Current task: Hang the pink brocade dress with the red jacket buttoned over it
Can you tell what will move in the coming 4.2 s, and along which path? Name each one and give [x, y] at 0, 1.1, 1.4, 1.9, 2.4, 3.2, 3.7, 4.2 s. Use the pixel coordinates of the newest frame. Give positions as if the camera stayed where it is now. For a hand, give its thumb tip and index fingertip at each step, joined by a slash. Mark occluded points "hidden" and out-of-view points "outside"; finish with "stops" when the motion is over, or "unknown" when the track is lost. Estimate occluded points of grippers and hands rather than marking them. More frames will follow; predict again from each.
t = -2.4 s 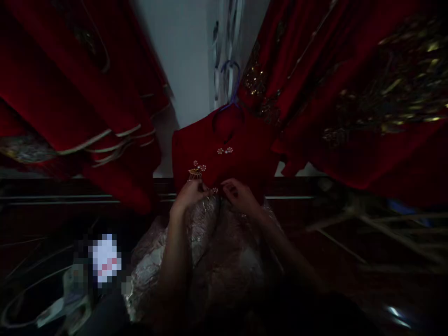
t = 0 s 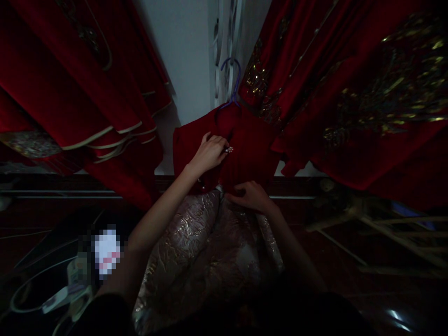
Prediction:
red jacket with flower clasps: [225, 162] [231, 161] [231, 162] [231, 161] [229, 162] [227, 131] stops
left hand: [227, 153]/[230, 149] [228, 154]/[223, 156] [226, 153]/[223, 155] [227, 150]/[227, 149] [227, 152]/[228, 152] [200, 148]/[197, 147] [198, 135]/[190, 137] [188, 136]/[183, 138]
right hand: [227, 195]/[242, 200] [228, 197]/[239, 200] [228, 197]/[239, 200] [229, 193]/[233, 191] [228, 194]/[232, 193] [222, 141]/[246, 131] [268, 124]/[267, 124] [263, 122]/[271, 133]

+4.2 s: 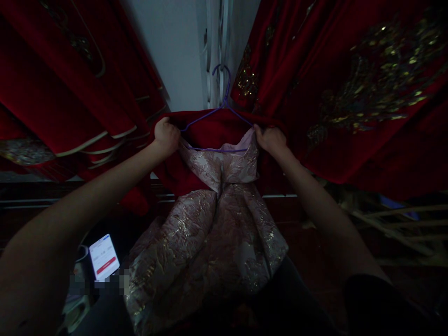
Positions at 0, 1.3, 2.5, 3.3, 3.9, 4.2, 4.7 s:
red jacket with flower clasps: [217, 131] [182, 184] stops
left hand: [183, 139]/[178, 141] [202, 156]/[201, 158] [222, 173]/[220, 174] [241, 169]/[236, 170] [161, 144]/[165, 150] [157, 146]/[162, 153] [177, 129]/[176, 135]
right hand: [254, 124]/[263, 134] [256, 163]/[252, 166] [283, 159]/[281, 160] [265, 131]/[263, 134] [264, 126]/[259, 129] stops

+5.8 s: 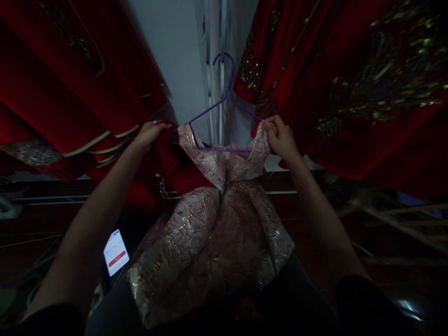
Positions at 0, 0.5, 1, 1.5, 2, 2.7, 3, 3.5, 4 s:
red jacket with flower clasps: [171, 166] [199, 152] [200, 152] [205, 150] [210, 157] [220, 144] [220, 147] stops
pink brocade dress: [218, 228] [219, 229] [210, 234] stops
left hand: [172, 128]/[171, 128] [215, 113]/[211, 116] [208, 122]/[204, 127] [210, 123]/[207, 126] [218, 129]/[213, 125] [221, 158]/[220, 153] [222, 160]/[218, 151] [218, 156]/[214, 155] [222, 160]/[222, 157]
right hand: [266, 123]/[263, 124] [259, 116]/[260, 126] unknown

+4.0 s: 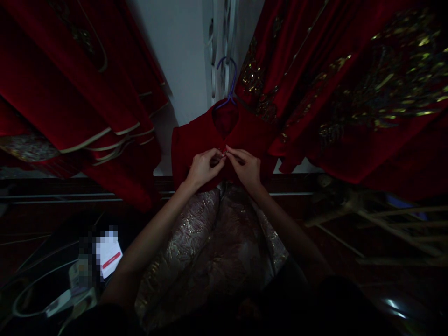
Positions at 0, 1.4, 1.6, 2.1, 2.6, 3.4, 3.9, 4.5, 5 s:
red jacket with flower clasps: [223, 148] [225, 158] [225, 158] [224, 159] stops
left hand: [224, 161]/[225, 158] [233, 177]/[232, 181] [228, 180]/[229, 175] [218, 183]/[219, 182] [196, 169]/[192, 164] [199, 168]/[197, 164] [201, 168]/[198, 163] [196, 169]/[194, 165] [200, 187]/[197, 182]
right hand: [229, 155]/[225, 147] [244, 176]/[248, 174] [244, 174]/[247, 170] [225, 190]/[230, 177] [221, 186]/[222, 181] [203, 165]/[200, 163] [203, 165]/[200, 164] [209, 167]/[204, 163] [226, 180]/[224, 176]

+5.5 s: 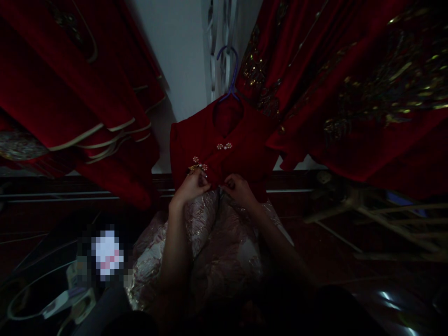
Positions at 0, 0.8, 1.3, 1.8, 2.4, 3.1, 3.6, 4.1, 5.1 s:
left hand: [209, 184]/[207, 178] [209, 186]/[208, 185] [209, 184]/[208, 186] [209, 188]/[205, 181] [212, 186]/[207, 183] [216, 183]/[213, 179] [197, 163]/[201, 162] [204, 160]/[205, 161] [227, 151]/[226, 150]
right hand: [224, 186]/[225, 182] [217, 183]/[216, 179] [215, 182]/[212, 179] [218, 189]/[216, 180] [222, 184]/[220, 178] [216, 191]/[219, 182] [219, 192]/[224, 191] [223, 198]/[227, 197] [238, 201]/[238, 200]

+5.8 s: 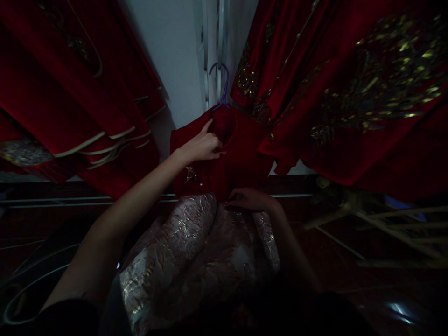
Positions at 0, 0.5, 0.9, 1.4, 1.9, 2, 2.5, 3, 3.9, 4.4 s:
red jacket with flower clasps: [223, 165] [223, 162] [220, 166] [216, 133] [219, 129] [220, 128] [219, 134] [193, 175] [179, 178] [179, 178]
pink brocade dress: [209, 250] [209, 250] [209, 250] [209, 250] [209, 250] [209, 250] [209, 250] [209, 250] [214, 232] [214, 236]
left hand: [219, 151]/[219, 153] [220, 153]/[222, 153] [218, 158]/[214, 157] [204, 158]/[195, 142] [171, 138]/[173, 130] [170, 136]/[173, 129] unknown
right hand: [231, 204]/[229, 202] [229, 177]/[227, 178] [215, 137]/[223, 130] [234, 137]/[253, 124] [258, 132]/[260, 132] [260, 132]/[262, 132] [263, 126]/[265, 135] [281, 122]/[270, 134] [275, 146]/[275, 151] [260, 165]/[256, 167]

